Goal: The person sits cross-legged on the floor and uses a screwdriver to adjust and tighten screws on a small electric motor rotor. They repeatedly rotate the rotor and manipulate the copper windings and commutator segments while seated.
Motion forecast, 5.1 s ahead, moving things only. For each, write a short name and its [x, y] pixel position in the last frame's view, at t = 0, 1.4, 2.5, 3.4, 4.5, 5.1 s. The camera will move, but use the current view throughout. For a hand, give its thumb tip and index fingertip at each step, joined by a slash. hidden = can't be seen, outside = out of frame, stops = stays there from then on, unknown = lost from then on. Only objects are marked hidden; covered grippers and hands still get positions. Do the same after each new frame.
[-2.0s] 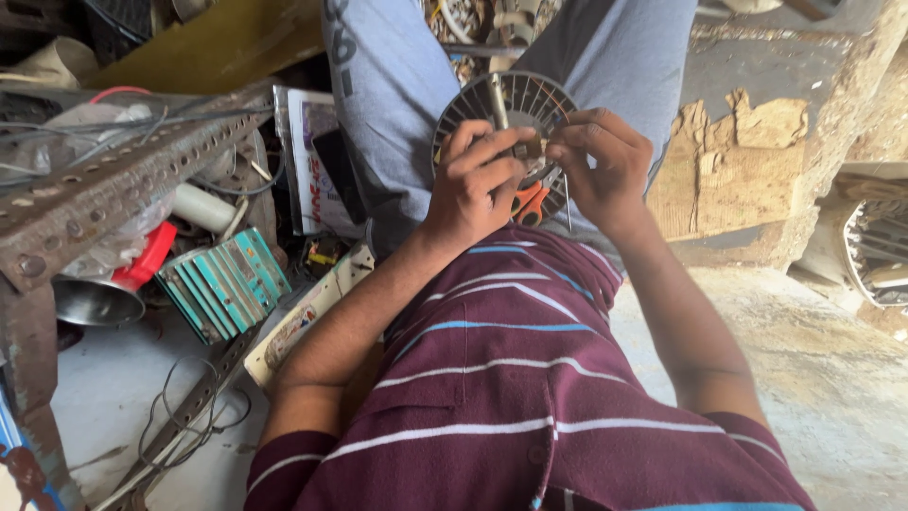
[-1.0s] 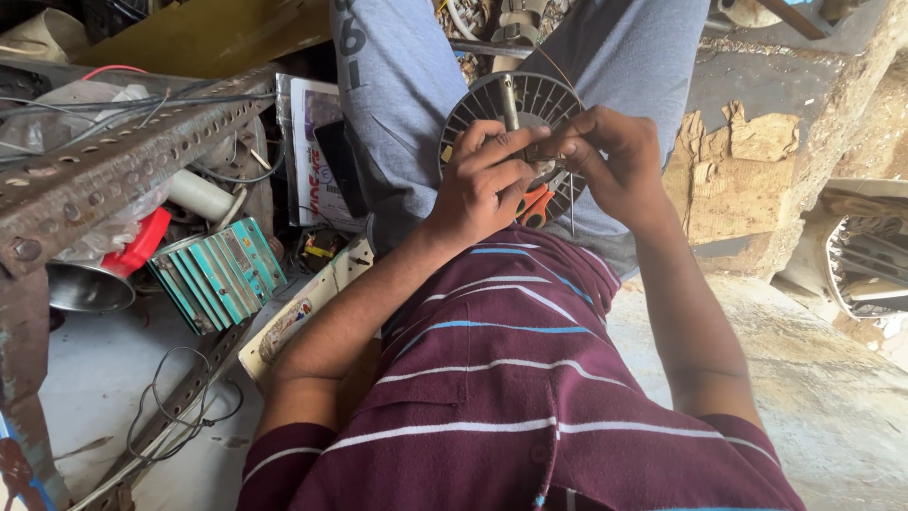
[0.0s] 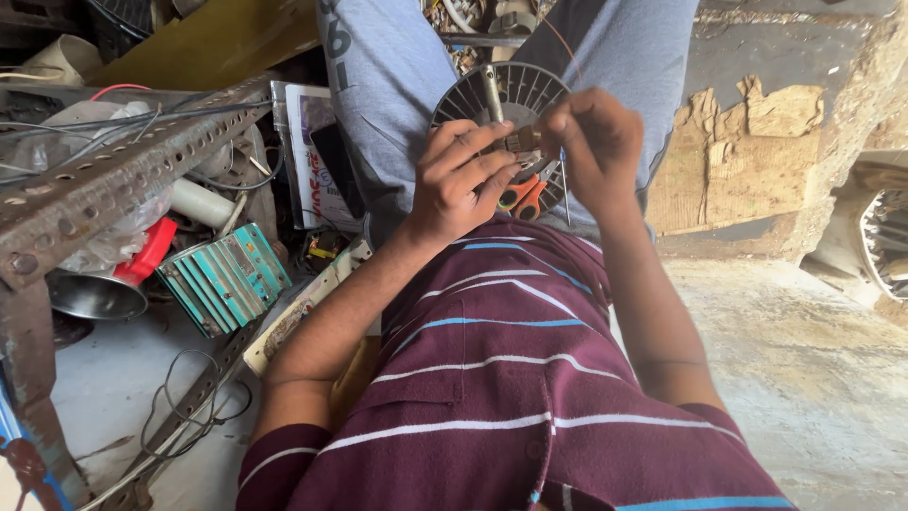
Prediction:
thin copper wire: [562, 43] hidden [505, 118] [509, 119] hidden [500, 66]
left hand: [516, 166]/[511, 157] [513, 160]/[507, 157] [513, 167]/[507, 167] [516, 162]/[520, 155] [527, 161]/[523, 154] [537, 149]/[530, 133]
right hand: [553, 113]/[554, 122] [525, 129]/[524, 114] [503, 109]/[505, 104] [506, 100]/[516, 109] [524, 135]/[523, 130] [537, 123]/[535, 115]

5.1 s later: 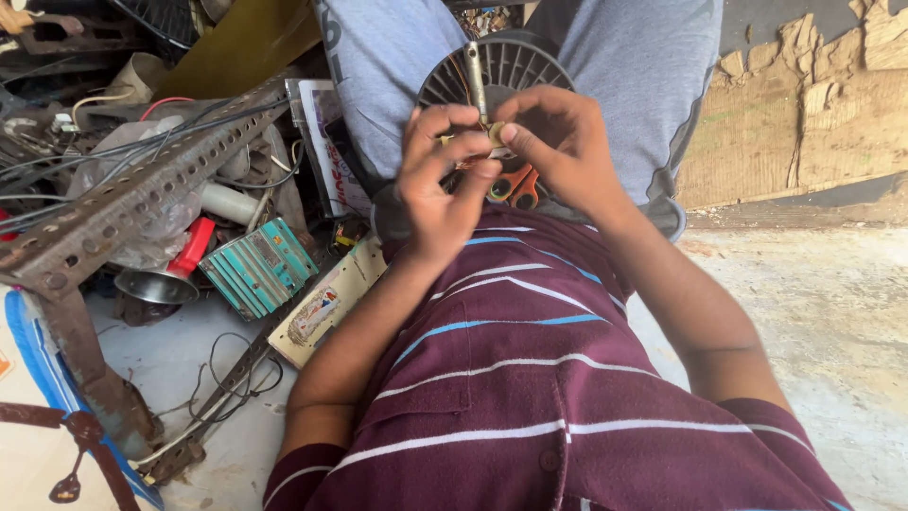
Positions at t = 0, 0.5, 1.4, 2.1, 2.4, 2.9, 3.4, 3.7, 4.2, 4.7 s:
motor rotor with steel shaft: [490, 136] [480, 140] [467, 128] [465, 168] [480, 166] [461, 164] [465, 160] [457, 156] stops
left hand: [497, 161]/[489, 144] [475, 124]/[472, 116] [465, 92]/[454, 86] [416, 232]/[385, 138] [466, 181]/[456, 121] [486, 173]/[470, 133] [473, 170]/[474, 164] [462, 160]/[460, 151] [463, 163]/[457, 161] [459, 169]/[455, 167]
right hand: [503, 129]/[502, 121] [497, 155]/[496, 146] [496, 133]/[503, 126] [492, 183]/[494, 153] [491, 193]/[495, 161] [492, 193]/[489, 167] [486, 173]/[486, 161] [477, 162]/[478, 155] [476, 161]/[474, 155] [471, 170]/[469, 165]

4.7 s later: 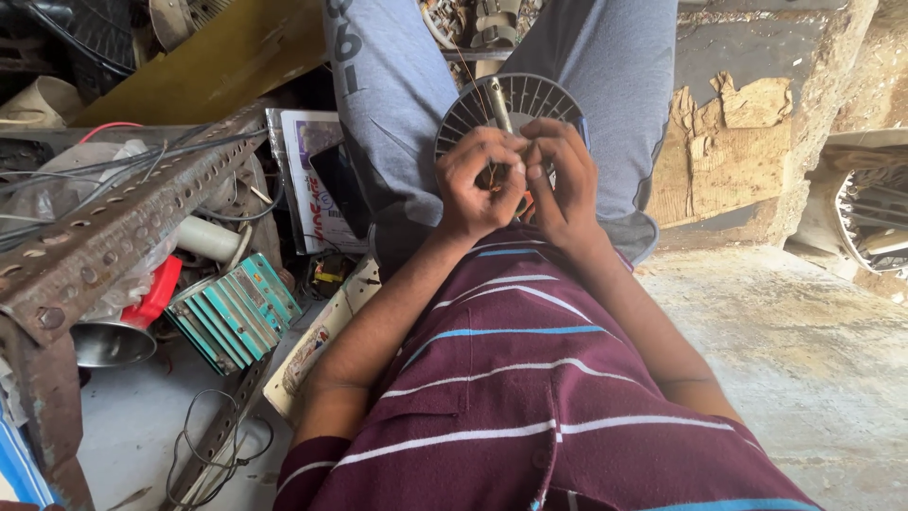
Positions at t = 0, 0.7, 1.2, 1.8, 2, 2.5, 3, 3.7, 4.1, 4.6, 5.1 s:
thin copper wire: [470, 78] [470, 78] [470, 78] [470, 78] [470, 78] [470, 78] [451, 108] [426, 147] [515, 218] [527, 221] [523, 231]
left hand: [517, 161]/[513, 159] [515, 162]/[509, 160] [517, 161]/[511, 159] [518, 161]/[514, 159] [517, 160]/[513, 158] [513, 171]/[514, 145] [497, 192]/[478, 139] [508, 182]/[503, 158] [522, 236]/[515, 231] [520, 233]/[520, 240] [528, 237]/[536, 248]
right hand: [529, 162]/[531, 156] [530, 170]/[535, 164] [539, 169]/[534, 147] [534, 166]/[530, 153] [533, 163]/[531, 145] [563, 167]/[569, 136] [534, 171]/[545, 108] [561, 152]/[555, 130] [530, 199]/[529, 195] [523, 195]/[524, 174] [527, 219]/[518, 202]

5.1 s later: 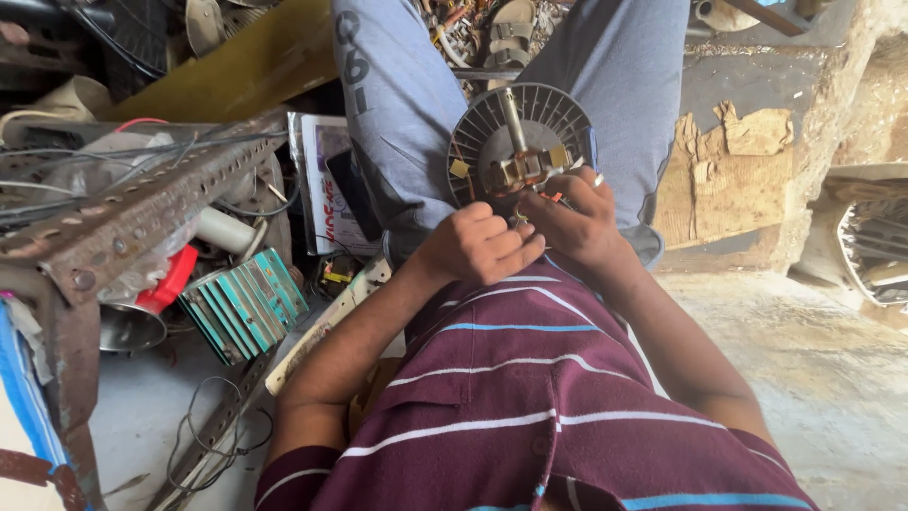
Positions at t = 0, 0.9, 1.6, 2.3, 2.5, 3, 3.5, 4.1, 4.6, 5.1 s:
motor rotor with steel shaft: [521, 165] [530, 159] [533, 151] [532, 166] [534, 154] [540, 146] [540, 146] [540, 146] [534, 162] [562, 154]
thin copper wire: [528, 227] [512, 111] [515, 193] [505, 119] [520, 182] [521, 200] [519, 185] [544, 152] [509, 151] [546, 180]
left hand: [532, 229]/[539, 239] [515, 105]/[493, 100] [511, 215]/[510, 217] [505, 109]/[487, 111] [519, 203]/[510, 201] [519, 219]/[508, 228] [520, 206]/[510, 210] [548, 115]/[538, 114] [506, 151]/[487, 155] [539, 169]/[533, 175]
right hand: [531, 215]/[523, 197] [578, 144]/[548, 142] [539, 209]/[527, 189] [568, 111]/[538, 144] [569, 116]/[537, 137] [528, 210]/[533, 190] [526, 205]/[514, 178] [545, 177]/[547, 184] [563, 101]/[542, 125] [540, 201]/[551, 190]

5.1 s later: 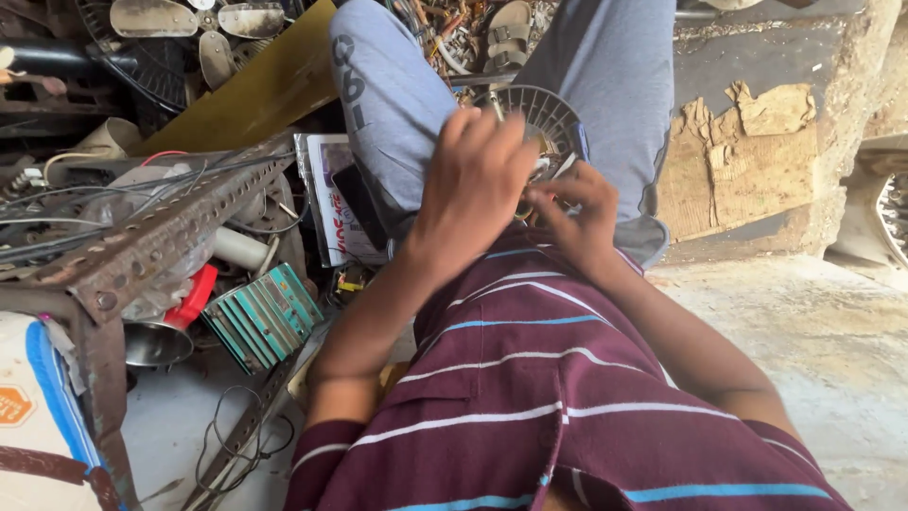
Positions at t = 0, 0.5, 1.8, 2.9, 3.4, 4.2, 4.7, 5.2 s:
motor rotor with steel shaft: [539, 150] [516, 166] [516, 156] [508, 156] stops
thin copper wire: [532, 177] [494, 171] [520, 192] [519, 204] [527, 165] [511, 202] [496, 122] [511, 198]
left hand: [519, 167]/[514, 173] [484, 169]/[469, 179] [514, 222]/[510, 210] [508, 237]/[511, 234] [522, 130]/[516, 134] [510, 232]/[506, 238] [489, 91]/[477, 83] [514, 228]/[510, 219]
right hand: [529, 198]/[538, 186] [529, 109]/[518, 135] [540, 111]/[524, 127] [523, 164]/[503, 140] [526, 189]/[527, 190] [528, 213]/[518, 193] [543, 154]/[545, 161] [525, 126]/[524, 114]

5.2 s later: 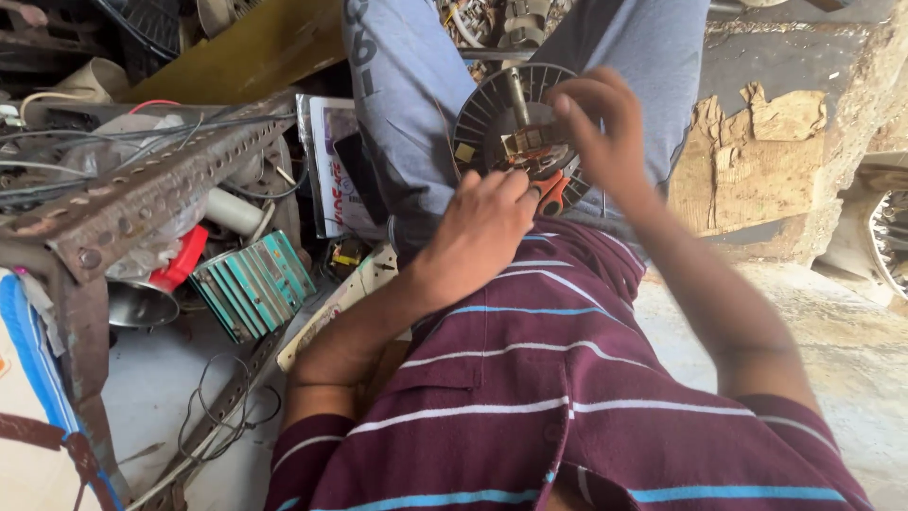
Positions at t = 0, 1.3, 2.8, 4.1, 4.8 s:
thin copper wire: [533, 185] [532, 185] [558, 184] [523, 91] [529, 167]
left hand: [533, 216]/[530, 206] [528, 208]/[525, 211] [551, 213]/[538, 223] [533, 83]/[512, 78] [520, 198]/[515, 203]
right hand: [556, 109]/[557, 97] [545, 206]/[535, 183] [542, 208]/[546, 196] [595, 117]/[563, 122] [550, 168]/[547, 154]

